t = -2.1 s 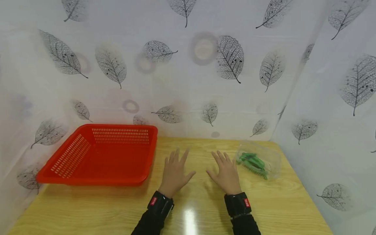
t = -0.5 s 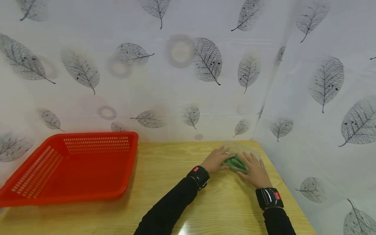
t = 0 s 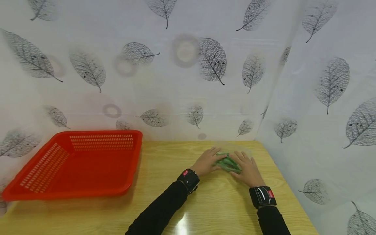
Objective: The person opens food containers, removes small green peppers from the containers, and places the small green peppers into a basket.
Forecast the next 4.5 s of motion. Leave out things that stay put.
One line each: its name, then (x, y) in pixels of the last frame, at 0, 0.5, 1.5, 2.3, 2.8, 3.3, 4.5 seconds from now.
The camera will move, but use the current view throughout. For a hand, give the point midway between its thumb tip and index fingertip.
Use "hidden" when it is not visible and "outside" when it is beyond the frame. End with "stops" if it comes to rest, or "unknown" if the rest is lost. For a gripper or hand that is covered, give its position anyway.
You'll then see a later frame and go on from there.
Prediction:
clear plastic clamshell container: (231, 161) (231, 160) (211, 161) (188, 164) (180, 171) stops
left hand: (224, 163) (219, 155) (198, 159) (174, 165) (167, 171) (169, 174) (162, 177)
right hand: (231, 165) (243, 156) (222, 161) (198, 165) (191, 171) (192, 175) (165, 186)

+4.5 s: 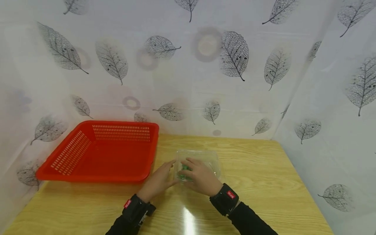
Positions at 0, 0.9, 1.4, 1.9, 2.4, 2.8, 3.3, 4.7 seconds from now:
right hand: (181, 179) (177, 179) (178, 179) (178, 179) (178, 178) (177, 178) (177, 179) (190, 172)

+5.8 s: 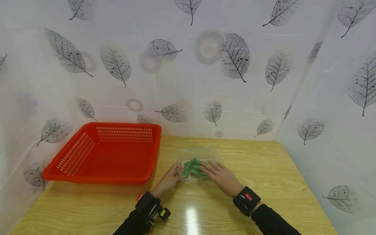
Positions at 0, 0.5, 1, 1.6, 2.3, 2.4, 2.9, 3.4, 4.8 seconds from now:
right hand: (207, 173) (211, 173) (213, 173) (215, 172) (215, 173) (215, 173) (216, 170) (216, 174) (218, 128)

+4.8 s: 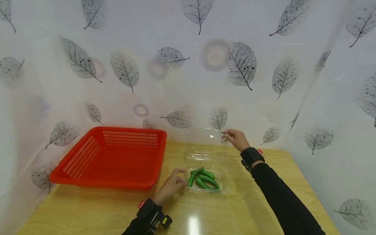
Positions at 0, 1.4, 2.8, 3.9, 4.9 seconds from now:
small green pepper: (202, 185) (202, 185) (202, 185) (211, 188) (208, 189)
left hand: (186, 178) (187, 183) (190, 184) (210, 189) (209, 192)
right hand: (223, 135) (219, 148) (223, 188) (219, 196) (218, 196)

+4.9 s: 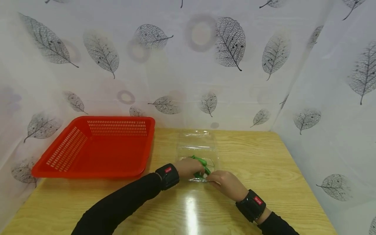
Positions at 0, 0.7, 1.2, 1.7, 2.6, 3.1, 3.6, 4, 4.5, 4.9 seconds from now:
small green pepper: (199, 176) (199, 176) (199, 175) (200, 172) (180, 148) (153, 130) (135, 127) (132, 131) (134, 137) (134, 140)
left hand: (199, 178) (200, 178) (198, 177) (196, 175) (176, 153) (152, 134) (136, 129) (130, 134) (132, 139) (133, 142)

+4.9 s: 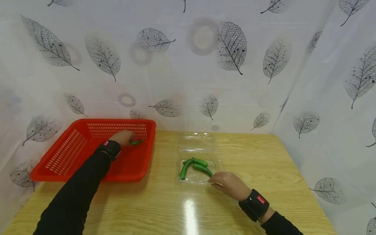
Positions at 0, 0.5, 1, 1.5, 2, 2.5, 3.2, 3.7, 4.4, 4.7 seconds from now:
small green pepper: (135, 143) (134, 146) (133, 148) (134, 148) (133, 149) (133, 149) (130, 150) stops
left hand: (134, 145) (133, 148) (132, 150) (132, 150) (132, 150) (133, 151) (132, 146) (145, 142) (185, 165) (194, 170)

